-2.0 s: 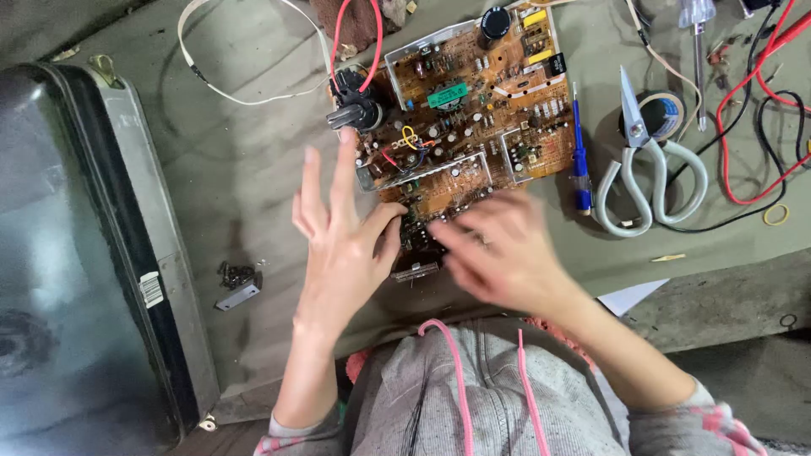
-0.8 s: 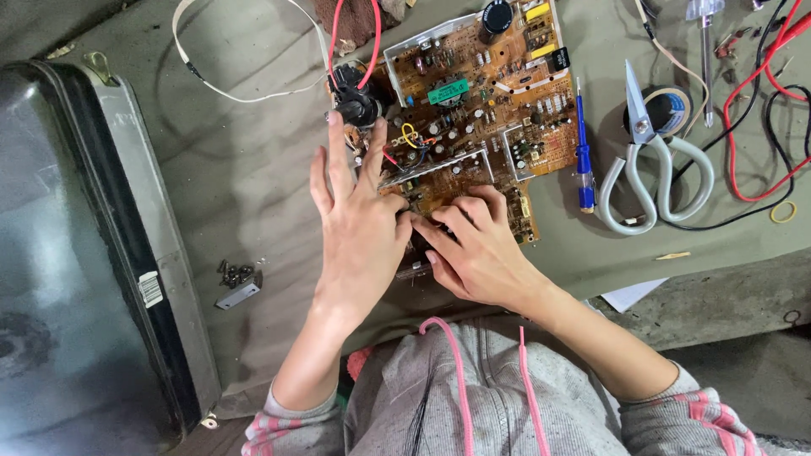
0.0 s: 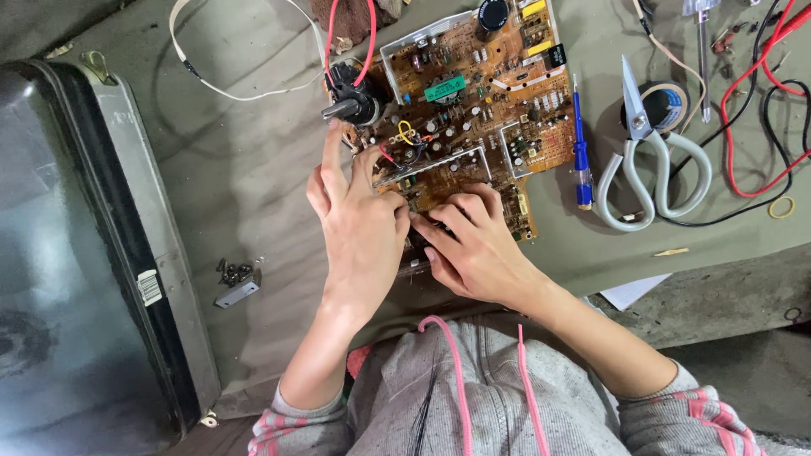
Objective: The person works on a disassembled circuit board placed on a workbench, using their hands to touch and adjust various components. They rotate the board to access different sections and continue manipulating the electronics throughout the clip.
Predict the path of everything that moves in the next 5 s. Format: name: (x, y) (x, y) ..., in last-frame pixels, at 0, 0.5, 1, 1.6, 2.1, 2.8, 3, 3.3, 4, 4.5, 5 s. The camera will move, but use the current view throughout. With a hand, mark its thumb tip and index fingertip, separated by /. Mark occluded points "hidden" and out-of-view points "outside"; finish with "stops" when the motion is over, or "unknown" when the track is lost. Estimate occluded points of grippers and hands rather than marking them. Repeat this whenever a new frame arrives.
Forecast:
left hand: (399, 211)/(394, 217) (375, 189)/(385, 191) (373, 197)/(374, 197) (363, 202)/(362, 200) (343, 213)/(346, 212) (404, 235)/(373, 194) (399, 230)/(377, 192) (401, 229)/(380, 192) (407, 276)/(410, 221) (414, 227)/(405, 216) (415, 211)/(435, 205)
right hand: (427, 246)/(414, 221) (416, 192)/(421, 192) (417, 190)/(416, 191) (409, 193)/(404, 193) (401, 196)/(401, 201) (416, 187)/(408, 183) (413, 184)/(405, 185) (412, 183)/(405, 184) (448, 260)/(436, 236) (457, 271)/(447, 243) (455, 264)/(445, 219)

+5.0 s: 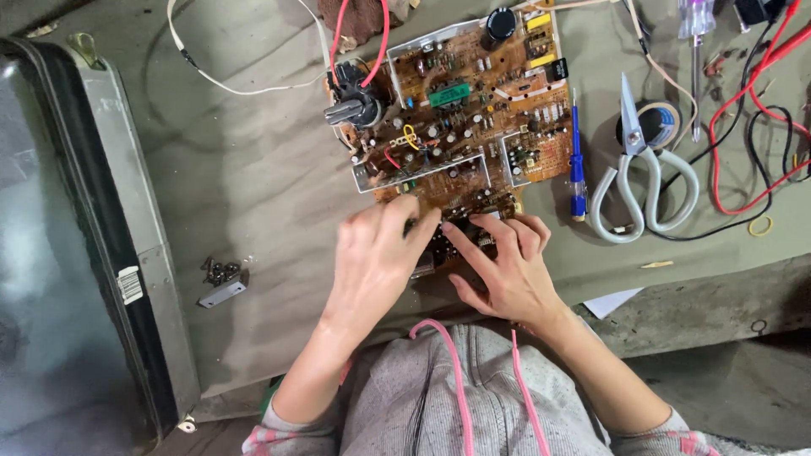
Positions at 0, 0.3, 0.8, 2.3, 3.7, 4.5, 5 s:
left hand: (414, 216)/(434, 210) (430, 211)/(433, 220) (427, 212)/(431, 216) (433, 217)/(435, 223) (466, 199)/(463, 205) (465, 187)/(462, 202) (475, 197)/(463, 208)
right hand: (452, 271)/(444, 226) (451, 271)/(446, 225) (452, 273)/(450, 228) (489, 243)/(484, 227) (506, 215)/(505, 208) (510, 212)/(506, 201) (503, 194)/(503, 194)

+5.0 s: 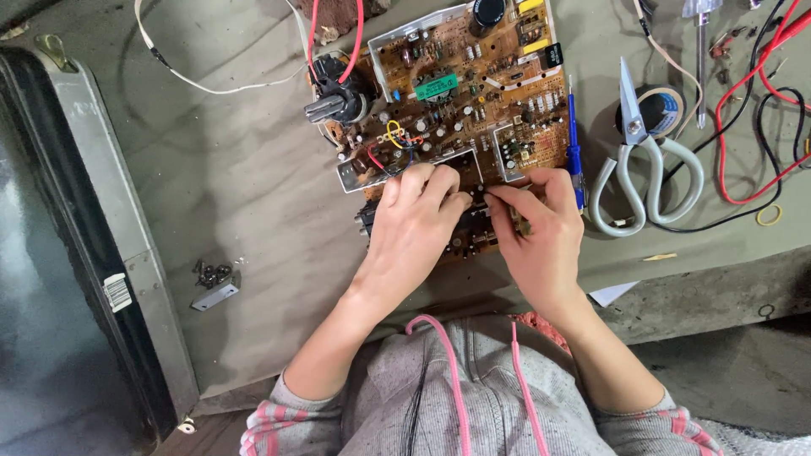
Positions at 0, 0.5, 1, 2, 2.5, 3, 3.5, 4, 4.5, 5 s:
left hand: (466, 195)/(453, 206) (462, 196)/(450, 207) (457, 212)/(454, 219) (448, 222)/(468, 216) (446, 222)/(459, 216) (480, 203)/(489, 201) (496, 190)/(497, 197) (499, 236)/(498, 231) (512, 245)/(500, 245) (508, 251)/(501, 248)
right hand: (495, 190)/(495, 190) (491, 193)/(496, 191) (526, 193)/(527, 186) (507, 190)/(511, 181) (505, 186)/(508, 186) (512, 201)/(519, 193) (523, 192)/(525, 195) (533, 240)/(534, 232) stops

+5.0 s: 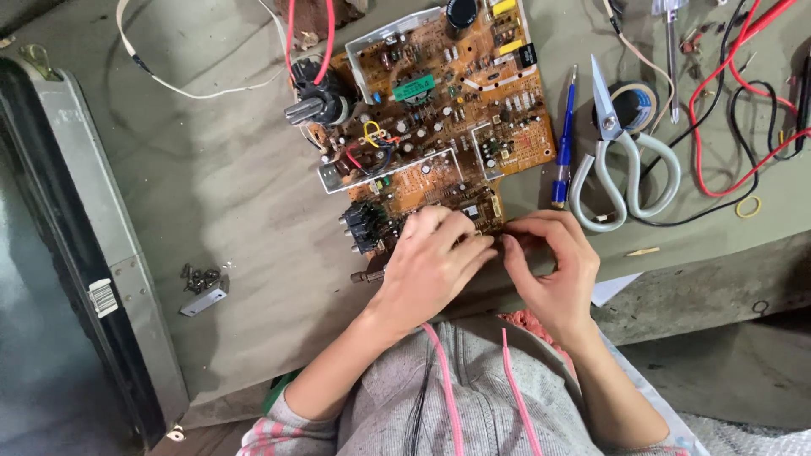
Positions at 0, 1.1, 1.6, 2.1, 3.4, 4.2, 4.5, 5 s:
left hand: (487, 248)/(481, 246) (469, 240)/(476, 230) (439, 250)/(440, 240) (441, 238)/(442, 239) (438, 241)/(443, 244) (454, 255)/(448, 252) (455, 257)/(449, 252) (444, 261)/(440, 257)
right hand: (506, 234)/(511, 223) (509, 231)/(509, 221) (472, 252)/(467, 247) (472, 233)/(468, 231) (466, 242)/(459, 240) (466, 249)/(469, 248) (468, 248)/(470, 248) (460, 257)/(461, 253)

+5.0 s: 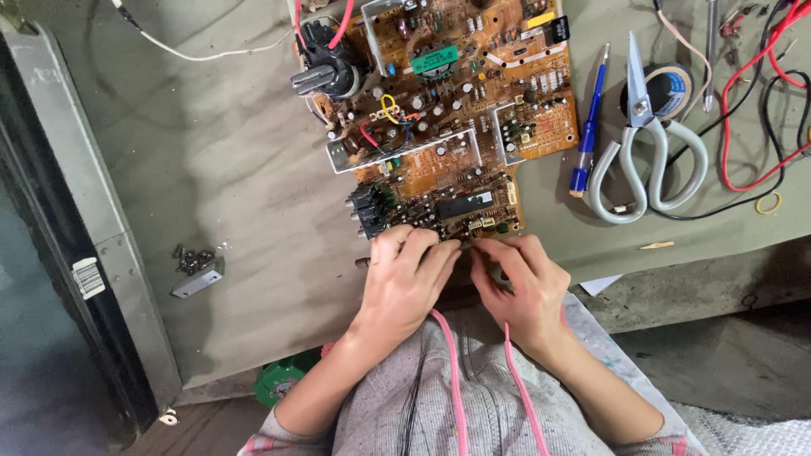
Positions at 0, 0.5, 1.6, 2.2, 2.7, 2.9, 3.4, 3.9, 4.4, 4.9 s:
brown circuit board: (446, 103) (446, 103) (446, 103) (446, 103) (446, 103) (446, 103) (446, 103) (446, 103) (446, 103) (429, 121)
left hand: (458, 248)/(454, 245) (456, 242)/(452, 246) (457, 239)/(451, 245) (458, 238)/(452, 244) (426, 257)/(432, 258) (425, 258)/(435, 250) (423, 250)/(434, 244) (424, 248)/(433, 243) (414, 273)/(369, 229) (409, 278)/(386, 239)
right hand: (476, 245)/(477, 241) (474, 242)/(476, 240) (476, 248)/(473, 242) (474, 249)/(475, 241) (464, 268)/(464, 262) (455, 264)/(453, 254) (449, 255)/(448, 244) (453, 255)/(449, 244) (530, 227)/(533, 202) (525, 173)/(553, 112)

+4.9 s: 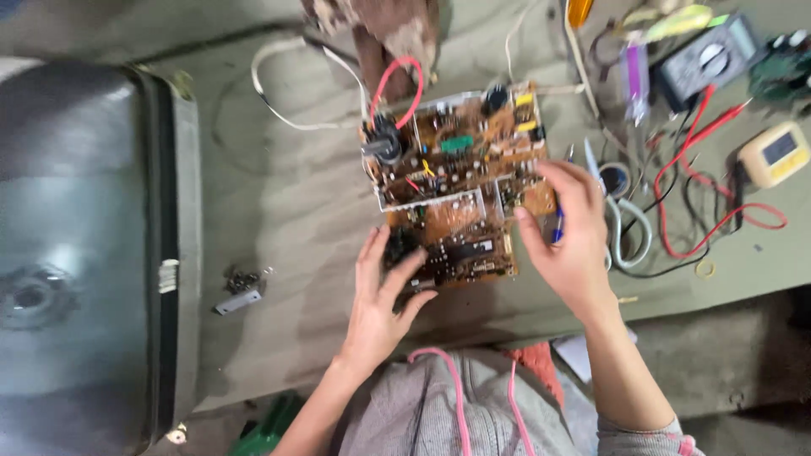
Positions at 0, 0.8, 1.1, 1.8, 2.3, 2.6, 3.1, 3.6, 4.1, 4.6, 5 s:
brown circuit board: (454, 181) (454, 215) (457, 231) (428, 226) (417, 215) stops
left hand: (434, 290)/(422, 253) (405, 323)/(414, 309) (358, 340)/(370, 323) (317, 198)/(323, 199) (294, 264)/(291, 250) (301, 259)/(302, 251) (309, 254)/(307, 251) stops
right hand: (523, 206)/(539, 165) (477, 120)/(466, 136) (502, 134)/(486, 145) (517, 239)/(518, 237) (425, 271)/(418, 267) (330, 239)/(323, 232) (321, 235)/(319, 236) (319, 238)/(315, 239) (329, 231)/(322, 228) (332, 238)/(328, 239) (331, 235)/(327, 236)

